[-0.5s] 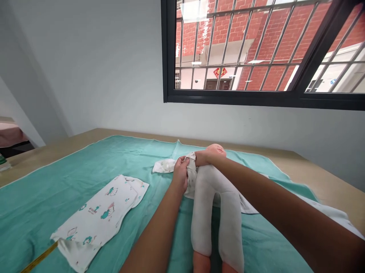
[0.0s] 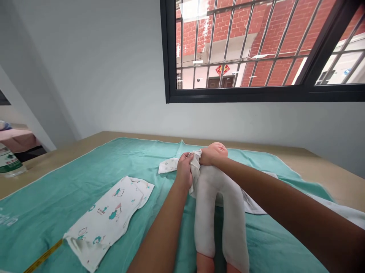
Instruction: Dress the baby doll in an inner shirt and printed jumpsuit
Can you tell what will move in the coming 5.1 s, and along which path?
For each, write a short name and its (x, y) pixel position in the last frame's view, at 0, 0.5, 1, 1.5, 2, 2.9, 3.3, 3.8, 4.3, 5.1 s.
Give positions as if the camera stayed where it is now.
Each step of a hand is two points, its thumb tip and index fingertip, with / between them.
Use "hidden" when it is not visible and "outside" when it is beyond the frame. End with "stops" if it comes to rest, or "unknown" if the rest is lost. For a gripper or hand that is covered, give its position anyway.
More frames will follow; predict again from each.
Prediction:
white long-sleeved inner shirt: (195, 170) (205, 164) (213, 164) (201, 161) (192, 162) (217, 161) (223, 166) (226, 169) (220, 167) (239, 172)
left hand: (193, 154)/(192, 155) (208, 157)/(209, 156) (216, 168)/(217, 160) (211, 166)/(214, 164) (202, 167)/(205, 165) (217, 171)/(216, 171) (246, 192)/(252, 196) (222, 170)/(219, 163) (227, 175)/(220, 161) (241, 189)/(246, 181)
right hand: (197, 162)/(200, 164) (231, 165)/(225, 161) (229, 163)/(224, 161) unknown

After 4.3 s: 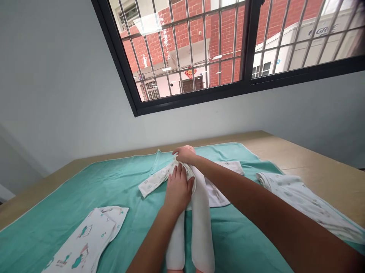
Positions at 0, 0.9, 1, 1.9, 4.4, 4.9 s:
baby doll: (196, 186) (192, 184) (196, 185) (184, 196) hidden hidden
white long-sleeved inner shirt: (185, 170) (199, 171) (199, 171) (212, 188) (221, 178) (226, 177)
left hand: (191, 177)/(185, 164) (203, 187)/(207, 177) (213, 182)/(215, 172) (206, 165)/(210, 165) unknown
right hand: (177, 157)/(174, 153) (227, 165)/(230, 170) (229, 163)/(229, 168) (223, 175)/(226, 174) (219, 154)/(218, 158) (224, 149)/(221, 154)

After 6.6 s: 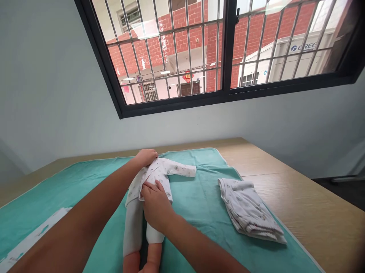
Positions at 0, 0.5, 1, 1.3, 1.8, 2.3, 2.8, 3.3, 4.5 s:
white long-sleeved inner shirt: (156, 174) (158, 177) (154, 175) (151, 173) (143, 174) (145, 174) (153, 174) (145, 173) (145, 173)
white printed jumpsuit pants: (249, 209) (249, 209) (249, 209) (249, 209) (249, 209) (249, 209) (249, 209) (241, 204) (220, 175)
right hand: (146, 202)/(139, 197) (145, 206)/(138, 202) (145, 207)/(137, 205) (145, 206)/(137, 200) (155, 187)/(154, 182) (178, 175)/(177, 177) (174, 183)/(170, 177) (231, 207)/(230, 203) (190, 138)/(198, 134)

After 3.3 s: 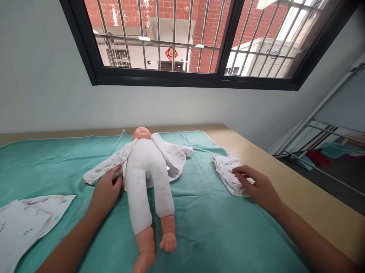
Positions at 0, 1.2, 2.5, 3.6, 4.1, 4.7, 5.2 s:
white printed jumpsuit pants: (232, 174) (233, 149) (148, 202) (145, 193) (145, 200) (151, 195) (151, 197)
left hand: (121, 176)/(121, 166) (130, 177)/(130, 166) (120, 170)/(127, 166) (102, 122)/(96, 135) (72, 84)/(81, 94) (140, 155)/(137, 148) (149, 147)/(147, 151)
right hand: (235, 176)/(231, 174) (236, 105)/(234, 104) (135, 156)/(130, 152) (169, 131)/(163, 123) (181, 122)/(170, 109) (158, 153)/(156, 141) (156, 150)/(153, 149)

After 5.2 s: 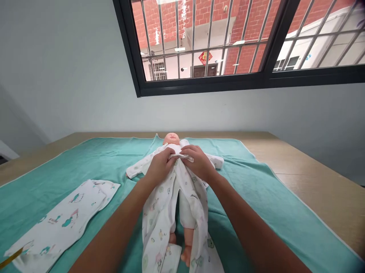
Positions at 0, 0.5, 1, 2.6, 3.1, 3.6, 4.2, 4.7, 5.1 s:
white printed jumpsuit pants: (176, 203) (173, 215) (177, 203) (170, 194) (166, 188) (165, 188) (169, 183) stops
left hand: (177, 155)/(175, 158) (159, 142)/(160, 145) (171, 147)/(178, 161) (177, 166)/(185, 160) unknown
right hand: (183, 158)/(181, 157) (167, 184)/(168, 181) (184, 150)/(179, 154) (185, 153)/(176, 151) (180, 169)/(168, 161) (171, 174)/(163, 167) (179, 159)/(168, 157) (185, 153)/(176, 152) (182, 157)/(176, 164)

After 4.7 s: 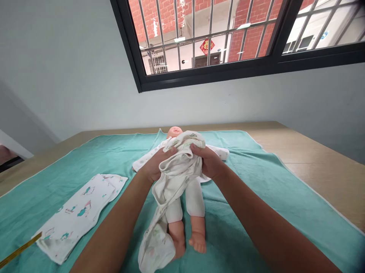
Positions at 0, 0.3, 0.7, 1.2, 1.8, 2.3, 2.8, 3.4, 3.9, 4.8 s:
white printed jumpsuit pants: (177, 174) (175, 175) (186, 208) (204, 241) (208, 242) (209, 236) (209, 218) (188, 237) (190, 249) (175, 263)
left hand: (177, 146)/(187, 145) (178, 155)/(179, 154) (180, 205)/(174, 220) (200, 253)/(202, 240) (208, 248)/(206, 216) (204, 233)/(209, 223) (195, 219)/(198, 209) (163, 249)/(160, 266) outside (155, 239)/(146, 230)
right hand: (189, 145)/(180, 144) (186, 148)/(181, 156) (215, 258)/(193, 235) (209, 264)/(203, 250) (215, 245)/(209, 233) (212, 238)/(208, 227) (218, 218)/(215, 218) (215, 220)/(205, 202) (209, 213)/(209, 209) (207, 210)/(201, 210)

